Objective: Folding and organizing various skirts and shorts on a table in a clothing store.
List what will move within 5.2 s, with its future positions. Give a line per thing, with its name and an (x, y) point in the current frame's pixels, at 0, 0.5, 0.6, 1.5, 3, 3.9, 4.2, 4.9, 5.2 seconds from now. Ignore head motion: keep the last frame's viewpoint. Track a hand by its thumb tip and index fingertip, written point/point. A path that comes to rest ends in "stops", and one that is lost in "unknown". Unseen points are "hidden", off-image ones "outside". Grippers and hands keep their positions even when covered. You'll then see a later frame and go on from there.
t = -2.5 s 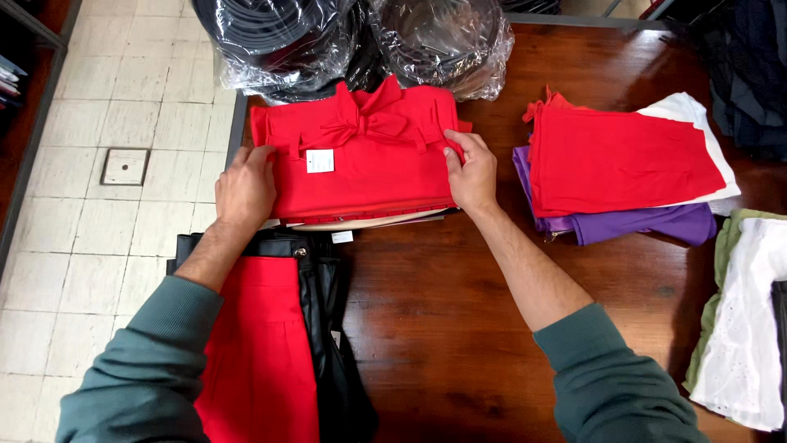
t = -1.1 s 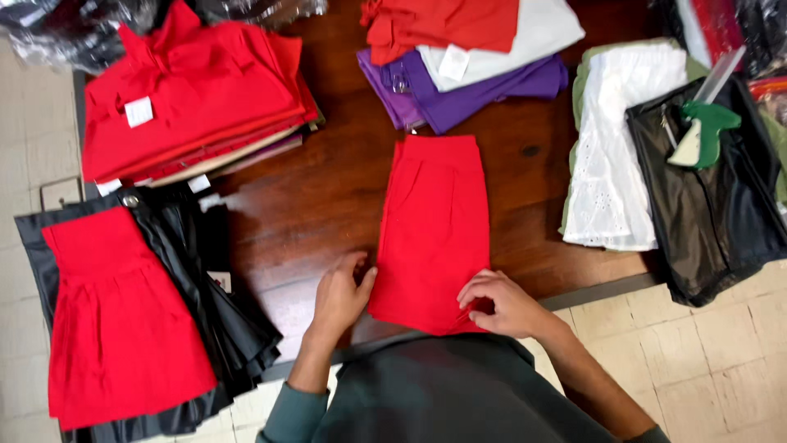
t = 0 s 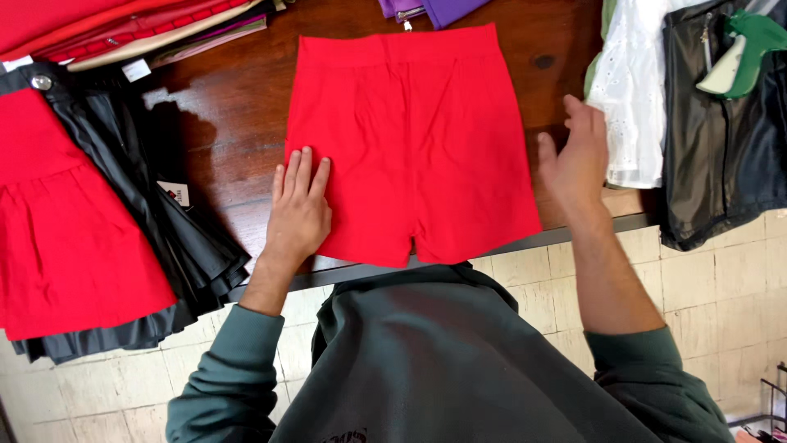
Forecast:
red buttoned shorts: (409, 148) (366, 149) (366, 149) (375, 155) (375, 139) (376, 150) (376, 152) (366, 143) (368, 166)
left hand: (323, 201)/(327, 160) (342, 221)/(326, 176) (335, 220)/(321, 174) (348, 273)/(341, 273) (355, 210)/(363, 234) (323, 206)/(338, 207) (320, 210)/(338, 217) (378, 202)/(385, 201) (369, 204)/(388, 207)
right hand: (545, 138)/(567, 99) (431, 232)/(438, 175) (436, 232)/(443, 175) (429, 262)/(421, 242) (404, 198)/(419, 186) (450, 174)/(444, 198) (450, 176)/(445, 200) (401, 202)/(409, 207) (411, 196)/(416, 199)

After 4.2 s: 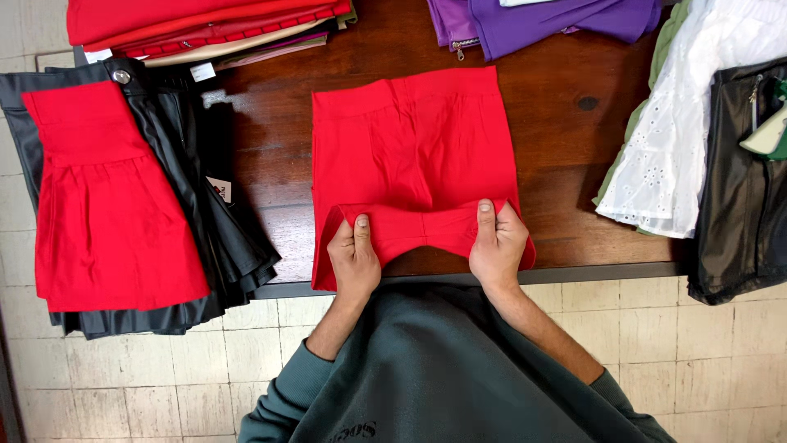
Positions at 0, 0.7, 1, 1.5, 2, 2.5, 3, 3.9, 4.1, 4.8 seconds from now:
red buttoned shorts: (418, 172) (414, 164) (416, 188) (436, 217) (437, 220) (415, 165) (421, 164) (429, 184) (425, 188) (468, 181)
left hand: (357, 221)/(372, 230) (419, 222)/(426, 223) (414, 225)/(430, 230) (414, 242)/(417, 225) (416, 242)/(420, 226) (396, 262)/(369, 282) (409, 240)/(388, 253) (366, 302)/(368, 306) (311, 212)/(290, 208) (361, 192)/(367, 185)
right hand: (488, 204)/(480, 226) (440, 225)/(446, 230) (453, 222)/(458, 225) (471, 235)/(478, 231) (465, 233)/(470, 231) (471, 271)/(478, 240) (440, 244)/(447, 232) (524, 284)/(536, 292) (512, 265)/(508, 275) (467, 174)/(467, 150)

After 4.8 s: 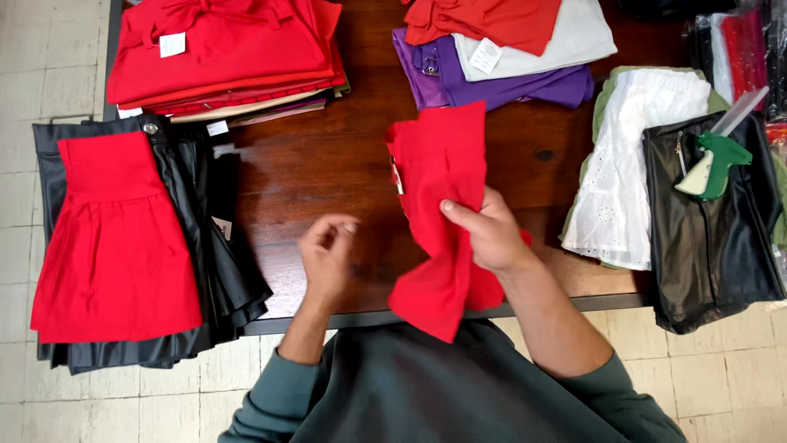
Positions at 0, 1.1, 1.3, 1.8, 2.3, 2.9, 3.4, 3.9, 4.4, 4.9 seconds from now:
red buttoned shorts: (445, 215) (407, 231) (407, 228) (405, 229) (416, 229) (427, 225) (418, 226) (446, 187) (547, 293) outside
left hand: (352, 225)/(358, 219) (294, 222)/(285, 238) (291, 221)/(282, 235) (290, 258)/(283, 266) (306, 246)/(296, 249) (426, 173)/(415, 125) (412, 155)/(404, 136) (451, 195)/(509, 134) (489, 279)/(494, 269) (569, 269)/(567, 263)
right hand: (444, 207)/(442, 188) (509, 207)/(516, 208) (512, 203)/(519, 206) (500, 271)/(510, 272) (516, 256)/(534, 238) (395, 270)/(408, 250) (398, 259)/(435, 214) (423, 205)/(442, 193) (603, 308)/(604, 305) outside

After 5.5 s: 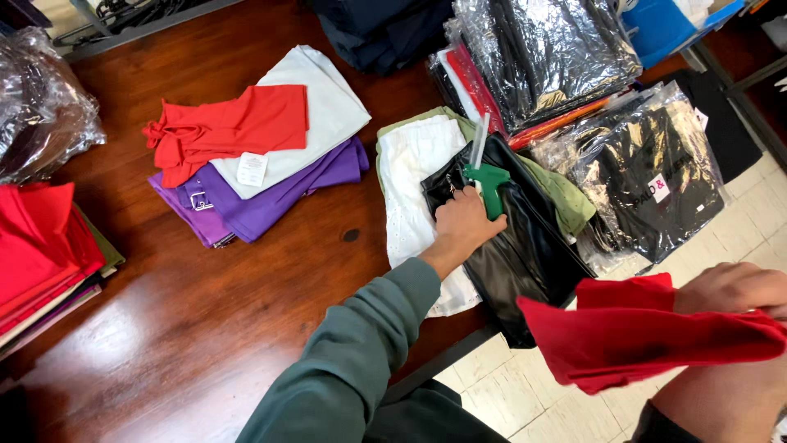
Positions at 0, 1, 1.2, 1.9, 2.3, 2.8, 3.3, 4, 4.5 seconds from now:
red buttoned shorts: (639, 335) (504, 232) (503, 228) (486, 234) stops
orange-red drawstring mini skirt: (228, 127) (228, 127) (228, 127) (228, 127) (228, 127) (228, 127) (204, 189) (220, 387) (206, 422)
green tagging gun: (487, 187) (339, 232) (325, 252) (382, 150) (397, 91) (392, 91) (395, 98) stops
left hand: (506, 217)/(469, 202) (342, 261)/(347, 254) (331, 281)/(333, 274) (336, 249)/(323, 220) (269, 215)/(257, 181) (236, 194)/(216, 169) (237, 240)/(244, 224) (243, 437)/(237, 428) outside/(215, 425)
right hand: (745, 316)/(697, 341) (466, 195)/(483, 166) (449, 204)/(468, 175) (377, 182)/(370, 156) (394, 111)/(400, 78) (393, 92)/(387, 65) (350, 232)/(326, 241) outside/(254, 417) (265, 397)/(256, 374)

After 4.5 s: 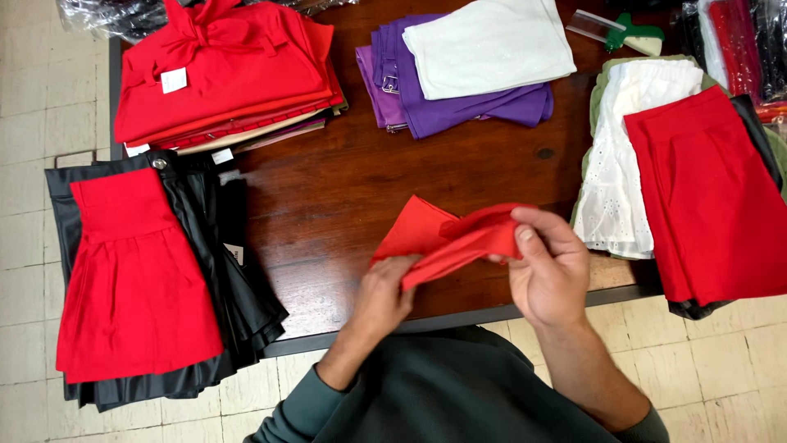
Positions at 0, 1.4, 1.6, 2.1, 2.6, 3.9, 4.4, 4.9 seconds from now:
orange-red drawstring mini skirt: (449, 240) (418, 228) (406, 247) (412, 254) (415, 232) (452, 289) (585, 401) outside
left hand: (413, 282)/(422, 258) (339, 310)/(350, 307) (366, 338)/(373, 334) (350, 328)/(351, 311) (342, 237)/(339, 230) (420, 296)/(414, 290) (565, 397)/(553, 378) outside
right hand: (522, 232)/(517, 211) (517, 276)/(511, 267) (500, 305)/(494, 299) (496, 276)/(491, 260) (491, 215)/(492, 207) (515, 326)/(511, 317) outside outside

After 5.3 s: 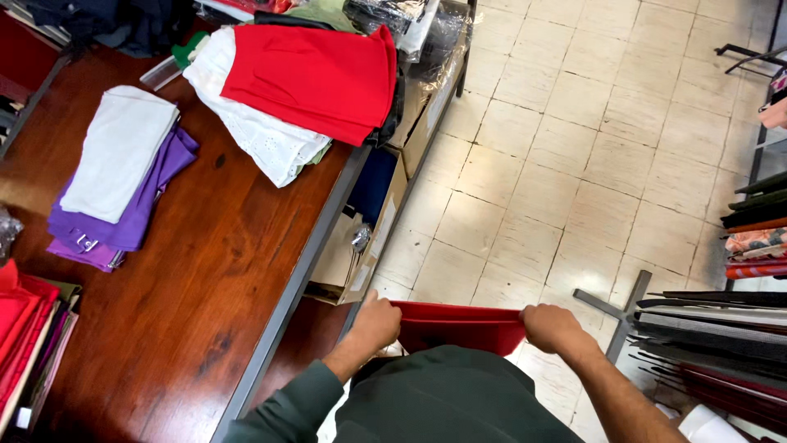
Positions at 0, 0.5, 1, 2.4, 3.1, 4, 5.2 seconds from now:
orange-red drawstring mini skirt: (457, 327) (380, 297) (141, 322) (200, 288) (200, 301) (209, 305) outside
left hand: (401, 324)/(393, 321) (318, 342)/(320, 338) (59, 392)/(25, 382) (239, 382)/(227, 372) (155, 362)/(179, 363) (190, 362)/(192, 380) outside
right hand: (527, 337)/(531, 327) (462, 304)/(452, 302) (217, 201)/(198, 193) (294, 251)/(275, 256) (220, 235)/(203, 229) (231, 247)/(221, 239) outside

